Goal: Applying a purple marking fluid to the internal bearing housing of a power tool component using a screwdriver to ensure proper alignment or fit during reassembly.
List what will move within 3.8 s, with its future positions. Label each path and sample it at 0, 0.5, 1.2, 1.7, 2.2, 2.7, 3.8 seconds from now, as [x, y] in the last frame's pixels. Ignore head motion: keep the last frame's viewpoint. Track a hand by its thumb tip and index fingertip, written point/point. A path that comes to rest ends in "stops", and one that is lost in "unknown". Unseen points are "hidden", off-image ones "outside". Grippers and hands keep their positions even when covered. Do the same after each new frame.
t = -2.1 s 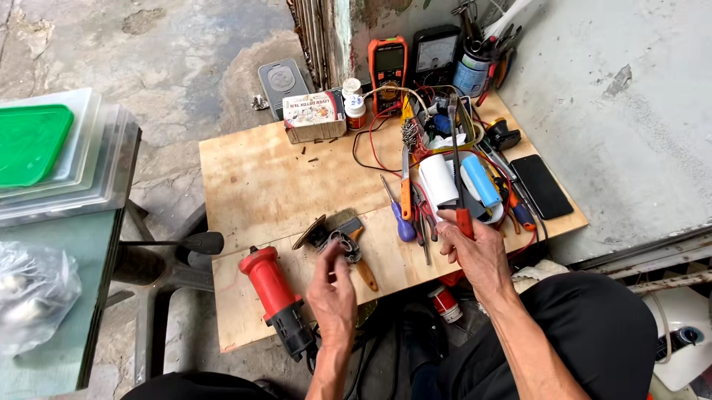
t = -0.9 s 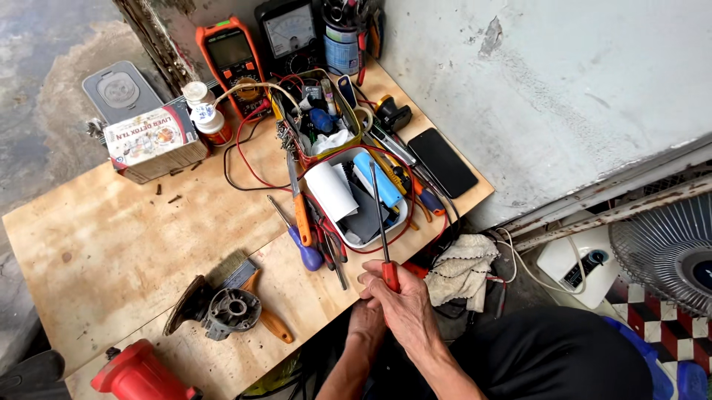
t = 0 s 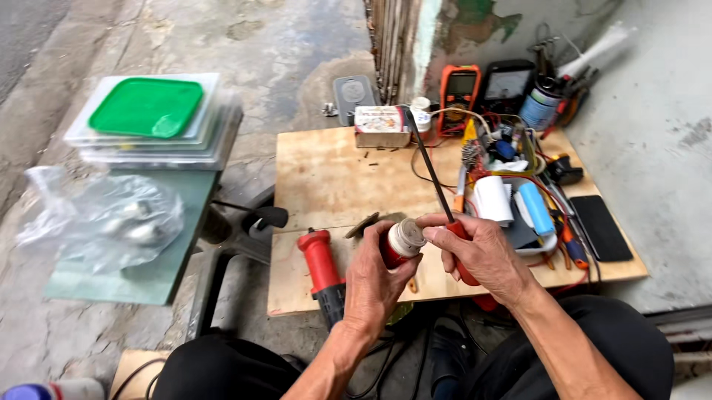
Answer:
long red-handled screwdriver: [451, 219] [368, 194] [347, 172] [371, 157] [369, 171] [373, 169] [425, 130]
small flip-top jar of purple fluid: [402, 242] [346, 219] [329, 198] [341, 193] [338, 208] [341, 203] [345, 185]
left hand: [417, 258]/[393, 227] [361, 235]/[335, 203] [348, 204]/[322, 179] [357, 201]/[331, 172] [354, 210]/[336, 187] [368, 210]/[339, 192] [342, 196]/[316, 177]
right hand: [427, 231]/[414, 226] [354, 221]/[358, 198] [333, 175]/[335, 183] [361, 145]/[362, 165] [360, 164]/[363, 183] [367, 160]/[359, 169] [418, 130]/[404, 132]

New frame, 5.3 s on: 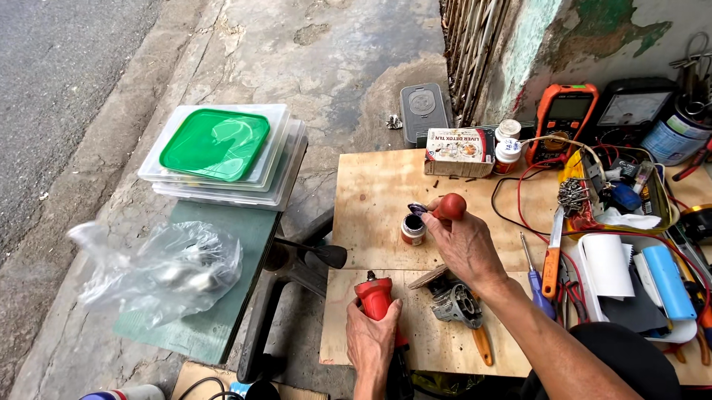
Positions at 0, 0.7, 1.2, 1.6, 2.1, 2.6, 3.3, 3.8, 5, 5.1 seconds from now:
long red-handled screwdriver: [445, 209] [463, 210] [476, 211] [496, 215] [510, 218] [497, 227] [621, 268] [681, 304] [579, 342] [577, 342]
metal grinder gear head with disc: [454, 302] [454, 302] [454, 302] [454, 302] [454, 302] [454, 302] [455, 300] [455, 316] [454, 331] [456, 332]
left hand: [398, 302]/[360, 302] [398, 298]/[343, 283] [429, 240]/[412, 220] [433, 238]/[413, 218] [431, 248]/[408, 223] [400, 306]/[361, 306] [465, 303]/[425, 306] [447, 321]/[453, 316] [432, 343]/[443, 334] [433, 342]/[441, 336]
right hand: [424, 218]/[429, 214] [445, 208]/[445, 209] [452, 209]/[453, 208] [474, 210]/[472, 208] [490, 213]/[488, 210] [480, 225]/[476, 222] [604, 257]/[595, 254] [662, 286]/[632, 287] [529, 326]/[555, 330] [533, 328]/[557, 329]

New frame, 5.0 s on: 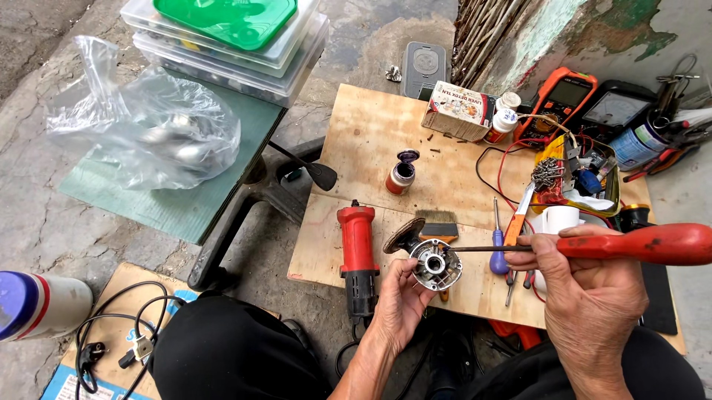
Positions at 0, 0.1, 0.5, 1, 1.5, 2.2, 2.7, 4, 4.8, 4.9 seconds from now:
long red-handled screwdriver: [578, 247] [577, 246] [574, 249] [567, 249] [558, 248] [557, 242] [519, 233] [522, 174] [437, 149] [447, 145]
right hand: [536, 233]/[559, 237] [540, 234]/[560, 237] [541, 235]/[551, 240] [534, 233]/[554, 236] [531, 235]/[555, 235] [519, 230]/[542, 233] [483, 231]/[499, 234] [488, 167]/[506, 159] [415, 150]/[425, 162] [421, 144]/[424, 159]

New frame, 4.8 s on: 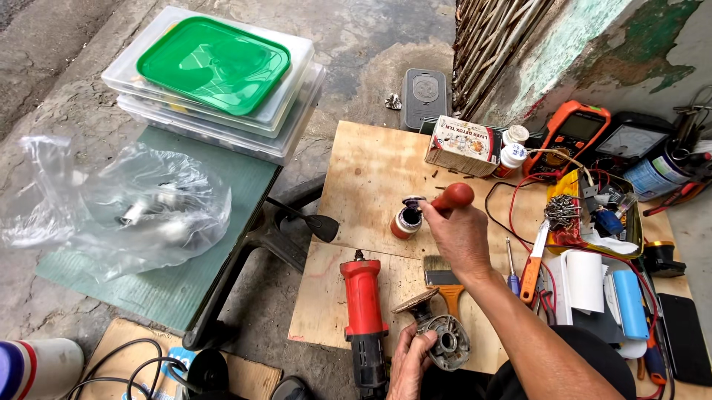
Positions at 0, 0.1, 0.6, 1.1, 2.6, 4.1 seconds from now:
long red-handled screwdriver: [445, 201] [456, 197] [466, 193] [483, 196] [574, 216] [548, 340]
metal grinder gear head with disc: [442, 336] [443, 335] [441, 335] [442, 334] [432, 319] [437, 353]
left hand: [430, 332]/[428, 321] [430, 332]/[428, 320] [429, 332]/[426, 318] [429, 331]/[427, 318] [418, 316]/[423, 313] [418, 327]/[437, 335]
right hand: [421, 203]/[433, 214] [428, 197]/[431, 212] [442, 188]/[449, 200] [454, 191]/[458, 202] [543, 199]/[543, 210] [515, 358]/[512, 344]

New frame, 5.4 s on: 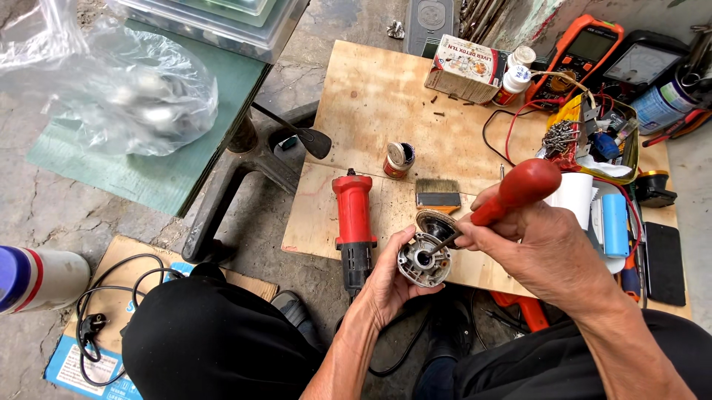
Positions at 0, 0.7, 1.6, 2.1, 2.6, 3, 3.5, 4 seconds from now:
long red-handled screwdriver: [495, 208] [496, 213] [500, 162] [460, 157] [453, 154] [535, 133] [478, 96] [418, 122]
metal grinder gear head with disc: [426, 254] [423, 251] [411, 182] [390, 183] [389, 181] [386, 182] [330, 173] [337, 166]
left hand: [412, 229]/[432, 236] [407, 228]/[422, 236] [388, 155]/[403, 160] [368, 152]/[390, 178] [366, 154]/[387, 167] [362, 155]/[385, 169] [300, 154]/[323, 156] [307, 149]/[330, 154]
right hand: [463, 231]/[473, 220] [459, 233]/[473, 216] [496, 179]/[493, 158] [467, 174]/[462, 159] [454, 176]/[453, 164] [498, 144]/[492, 137] [448, 100]/[453, 101] [399, 127]/[426, 144]

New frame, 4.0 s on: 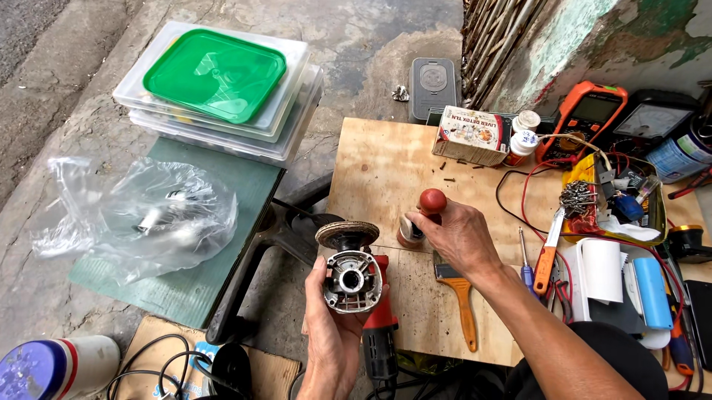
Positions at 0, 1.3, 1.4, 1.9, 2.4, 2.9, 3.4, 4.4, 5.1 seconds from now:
long red-handled screwdriver: [429, 209] [478, 195] [481, 193] [459, 196] [458, 212] [474, 207] [589, 231] [522, 257] [539, 275]
small flip-top jar of purple fluid: [409, 232] [409, 232] [409, 232] [409, 232] [426, 216] stops
metal grinder gear head with disc: [352, 274] [358, 283] [357, 283] [360, 283] [368, 286] [368, 285] [382, 285] [417, 318] [408, 312]
left hand: [321, 262]/[344, 261] [329, 269]/[356, 262] [328, 270]/[358, 262] [332, 271]/[354, 265] [340, 271]/[368, 265] [341, 270]/[368, 267] [353, 270]/[378, 267] [394, 287]/[419, 295] [385, 287]/[411, 296]
right hand: [411, 215]/[439, 229] [450, 187]/[456, 197] [452, 186]/[456, 196] [430, 193]/[436, 205] [433, 213]/[442, 213] [448, 204]/[456, 205] [570, 204]/[579, 211] [485, 251]/[487, 255] [492, 263]/[506, 265]

